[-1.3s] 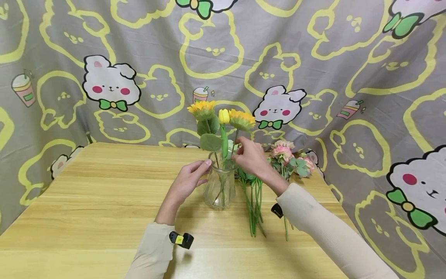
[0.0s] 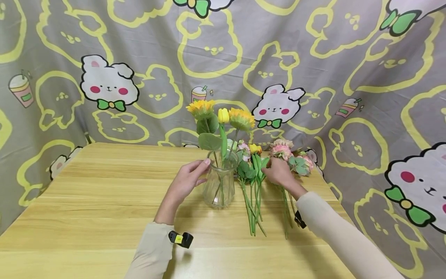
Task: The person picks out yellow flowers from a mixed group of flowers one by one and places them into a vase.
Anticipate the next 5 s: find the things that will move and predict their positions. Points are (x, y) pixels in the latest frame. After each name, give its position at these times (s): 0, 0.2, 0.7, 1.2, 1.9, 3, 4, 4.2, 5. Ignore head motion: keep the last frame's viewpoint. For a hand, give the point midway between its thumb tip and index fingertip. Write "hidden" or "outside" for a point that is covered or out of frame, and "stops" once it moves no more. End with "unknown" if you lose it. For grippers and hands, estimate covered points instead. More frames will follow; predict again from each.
yellow tulip: (259, 174) (259, 174) (259, 174) (258, 175) (261, 175) (267, 158) (268, 154) (268, 150) (274, 127)
right hand: (265, 169) (264, 177) (261, 185) (261, 185) (268, 181) (267, 162) (267, 153) (267, 149) (272, 125)

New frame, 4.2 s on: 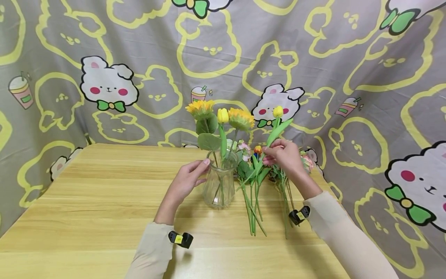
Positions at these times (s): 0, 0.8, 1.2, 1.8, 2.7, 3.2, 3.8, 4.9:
yellow tulip: (266, 150) (271, 126) (266, 129) (251, 130) (224, 146) (224, 149) (223, 152) (228, 152)
right hand: (266, 148) (271, 125) (262, 131) (247, 136) (224, 150) (223, 155) (225, 154) (236, 150)

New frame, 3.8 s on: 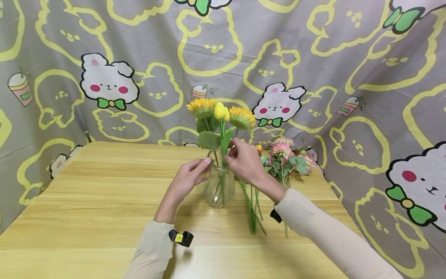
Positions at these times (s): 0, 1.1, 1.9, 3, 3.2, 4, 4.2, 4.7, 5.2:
orange-yellow tulip: (260, 150) (260, 150) (260, 150) (257, 171) (257, 171) (257, 172) (257, 172) (258, 172) (258, 162)
right hand: (226, 153) (237, 149) (258, 147) (261, 178) (260, 179) (259, 179) (260, 179) (263, 178) (260, 169)

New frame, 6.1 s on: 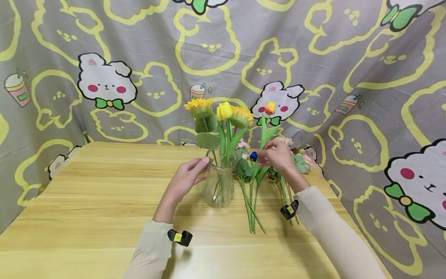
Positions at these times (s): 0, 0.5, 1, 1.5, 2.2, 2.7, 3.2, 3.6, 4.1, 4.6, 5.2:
orange-yellow tulip: (262, 149) (267, 141) (274, 128) (270, 125) (259, 125) (235, 134) (222, 142) (223, 146) (222, 149) stops
right hand: (261, 152) (266, 141) (272, 126) (269, 123) (258, 125) (233, 138) (221, 151) (223, 153) (222, 161) (221, 156) (226, 152)

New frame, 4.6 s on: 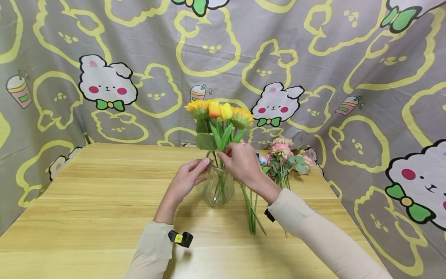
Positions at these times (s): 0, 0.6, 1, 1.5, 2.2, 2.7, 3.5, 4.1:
clear glass vase: (219, 183) (219, 183) (219, 183) (219, 183) (219, 183) (219, 183) (219, 182) (219, 173)
left hand: (210, 161) (210, 161) (209, 161) (210, 161) (209, 159) (206, 168) (209, 176) (208, 170)
right hand: (222, 157) (227, 153) (239, 149) (239, 160) (232, 174) stops

